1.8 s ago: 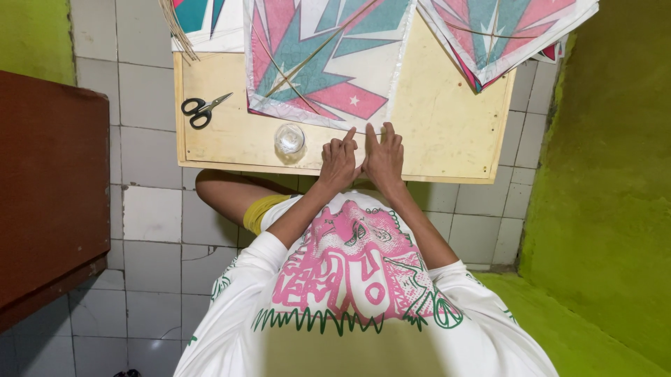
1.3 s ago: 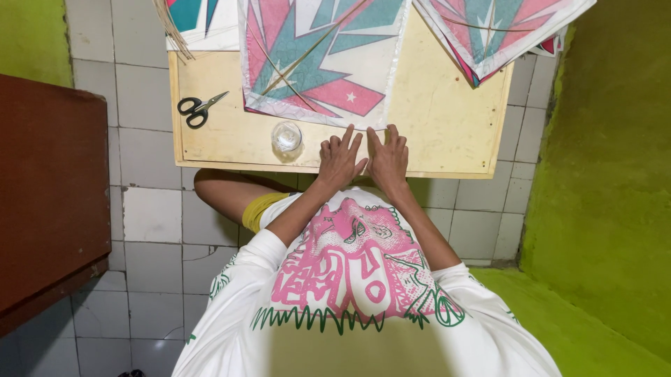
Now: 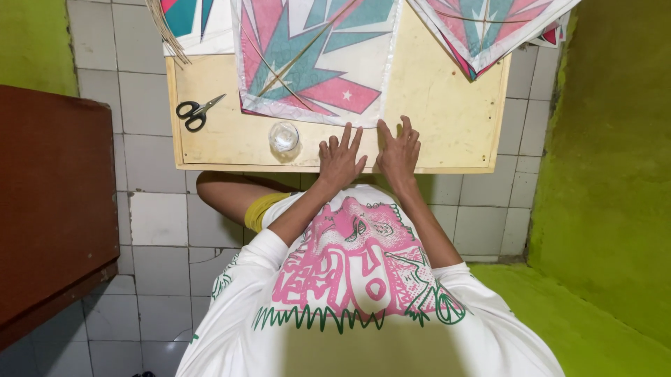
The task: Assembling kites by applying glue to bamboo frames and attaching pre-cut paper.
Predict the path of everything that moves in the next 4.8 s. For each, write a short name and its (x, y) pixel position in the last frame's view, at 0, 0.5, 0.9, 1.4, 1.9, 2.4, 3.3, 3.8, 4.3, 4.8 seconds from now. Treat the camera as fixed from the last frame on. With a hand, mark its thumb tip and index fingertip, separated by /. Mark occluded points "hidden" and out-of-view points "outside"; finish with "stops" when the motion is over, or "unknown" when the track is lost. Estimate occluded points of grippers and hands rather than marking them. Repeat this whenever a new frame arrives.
left hand: (366, 157)/(361, 129) (365, 158)/(361, 129) (364, 157)/(361, 128) (363, 159)/(356, 129) (350, 155)/(345, 137) (349, 154)/(340, 134) (361, 151)/(349, 122) (360, 154)/(347, 126) (362, 161)/(353, 123) (309, 161)/(264, 132)
right hand: (391, 150)/(380, 124) (397, 149)/(381, 126) (396, 146)/(384, 121) (379, 148)/(362, 124) (360, 141)/(347, 125) (372, 150)/(354, 127) (377, 149)/(358, 124) (376, 150)/(357, 121) (372, 144)/(357, 124) (353, 148)/(346, 114)

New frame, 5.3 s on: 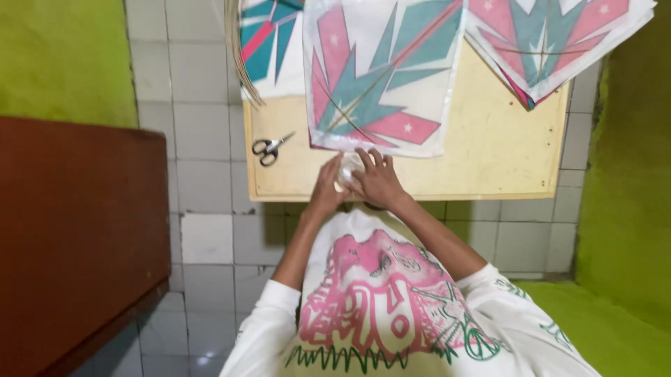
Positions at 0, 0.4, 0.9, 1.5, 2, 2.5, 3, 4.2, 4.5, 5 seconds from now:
left hand: (349, 191)/(342, 154) (348, 190)/(350, 154) (344, 205)/(345, 148) (322, 194)/(326, 134) (378, 179)/(386, 152) (381, 174)/(380, 151) (382, 170)/(382, 146) (394, 128)/(386, 129) (325, 156)/(303, 139) (325, 149)/(301, 136)
right hand: (347, 186)/(355, 175) (345, 184)/(354, 177) (382, 170)/(389, 159) (377, 160)/(390, 146) (385, 167)/(398, 153) (393, 172)/(402, 150) (409, 184)/(422, 152) (460, 161)/(469, 132) (436, 152)/(438, 126) (349, 125)/(348, 107)

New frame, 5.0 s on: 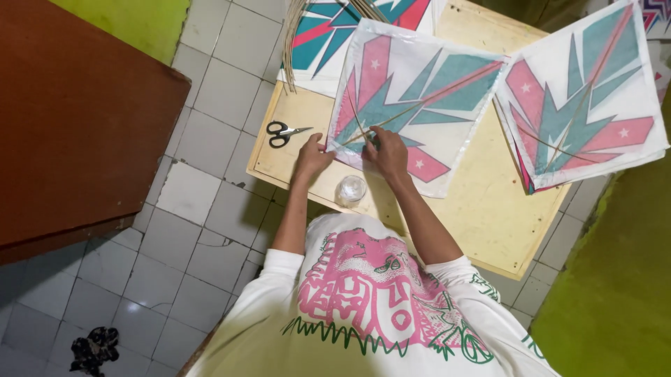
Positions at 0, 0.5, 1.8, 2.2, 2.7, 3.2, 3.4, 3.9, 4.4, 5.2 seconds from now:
pink and teal kite with bamboo frame: (411, 107) (413, 108) (439, 106) (446, 105) (469, 81) (528, 153) (515, 166) (488, 167) (475, 199) (533, 193)
left hand: (336, 155)/(320, 135) (337, 146)/(332, 144) (343, 131)/(358, 120) (353, 136)/(367, 140) (361, 137)/(372, 141) (347, 73)/(348, 62) (373, 84)/(369, 94) (428, 75)/(426, 77) (485, 98)/(484, 99) (546, 224)/(545, 217)
right hand: (367, 143)/(372, 127) (366, 137)/(366, 132) (378, 145)/(372, 126) (377, 157)/(373, 143) (475, 190)/(488, 200) outside (636, 257)/(643, 245) (567, 259)/(575, 250) (478, 295)/(492, 282) (483, 278)/(504, 274)

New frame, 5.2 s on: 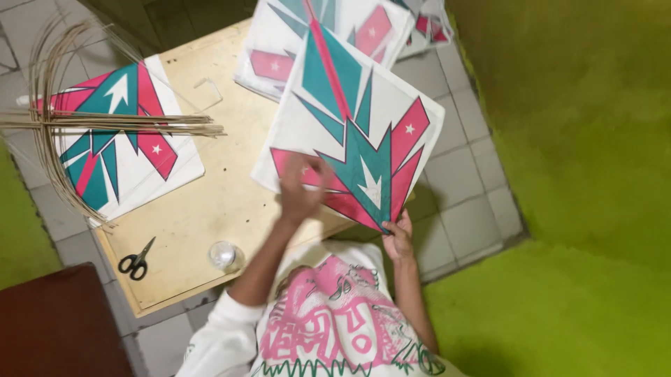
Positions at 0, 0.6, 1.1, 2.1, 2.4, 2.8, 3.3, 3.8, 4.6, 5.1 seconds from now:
pink and teal kite with bamboo frame: (352, 131) (328, 32) (321, 45) (320, 38) stops
bundle of bamboo kite frames: (61, 121) (61, 121) (61, 121) (61, 121) (61, 121) (61, 121) (61, 121) (61, 121) outside (37, 127)
left hand: (331, 168)/(323, 166) (327, 175)/(326, 175) (330, 190)/(325, 186) (299, 187)/(307, 192) (243, 210)/(250, 209) (165, 220)/(162, 221) (85, 241)/(85, 241) (94, 221)/(94, 218) (59, 250)/(56, 245) (66, 236)/(66, 233)
right hand: (380, 223)/(393, 205) (344, 118)/(363, 99) (347, 115)/(369, 100) (311, 185)/(316, 177) (265, 196)/(267, 194) (198, 202)/(196, 207) (123, 183)/(133, 197) (94, 223)/(80, 216) (12, 235)/(21, 232) outside

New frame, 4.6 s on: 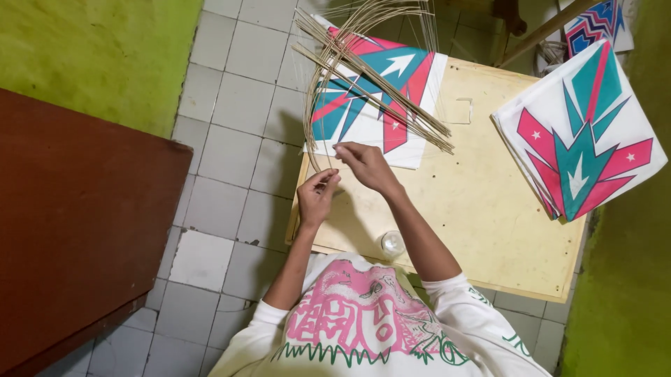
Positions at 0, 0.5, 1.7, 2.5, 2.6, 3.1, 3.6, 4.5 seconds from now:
bundle of bamboo kite frames: (341, 58) (340, 59) (342, 66) (340, 69) (341, 70) (340, 75) (340, 85) (349, 93)
single bamboo kite frame: (327, 89) (365, 83) (469, 53) (487, 63) (490, 66) (499, 78) (523, 111) (575, 145)
left hand: (339, 177)/(337, 170) (314, 158)/(311, 154) (320, 151)/(306, 143) (294, 162)/(296, 168) (294, 165)/(296, 171) (282, 166)/(285, 174) (277, 182)/(276, 195) (283, 189)/(280, 204)
right hand: (339, 149)/(333, 147) (355, 143)/(350, 138) (543, 131)/(529, 124) (578, 175)/(561, 167) (585, 179)/(568, 170) (613, 200)/(597, 193) (604, 218)/(667, 186) (530, 87)/(534, 89)

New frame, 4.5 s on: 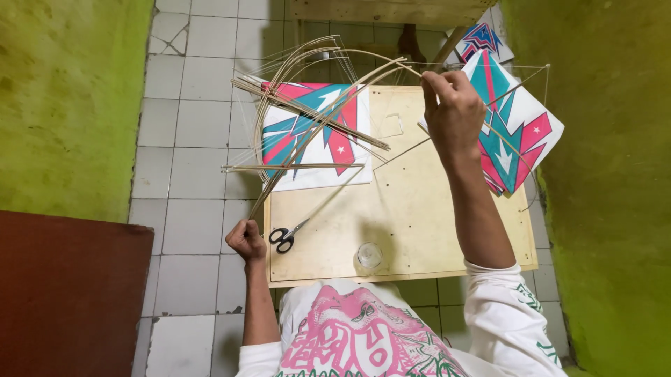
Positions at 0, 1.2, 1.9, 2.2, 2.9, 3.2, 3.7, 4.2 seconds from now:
bundle of bamboo kite frames: (291, 126) (287, 123) (271, 113) (268, 97) (273, 105) stops
single bamboo kite frame: (472, 113) (496, 118) (541, 135) (546, 151) (542, 144) (472, 159) (435, 181) (435, 181)
left hand: (249, 222)/(250, 240) (245, 216)/(253, 237) (235, 196)/(240, 218) (238, 152)/(249, 177) (278, 167)/(258, 166) (277, 173)/(256, 164) (275, 170)/(265, 170) (267, 157)/(269, 162)
right hand: (422, 77)/(426, 78) (444, 87)/(443, 82) (508, 114)/(511, 105) (520, 131)/(527, 123) (503, 154)/(492, 149) (448, 177)/(443, 181) (394, 200)/(384, 196) (350, 185)/(350, 180)

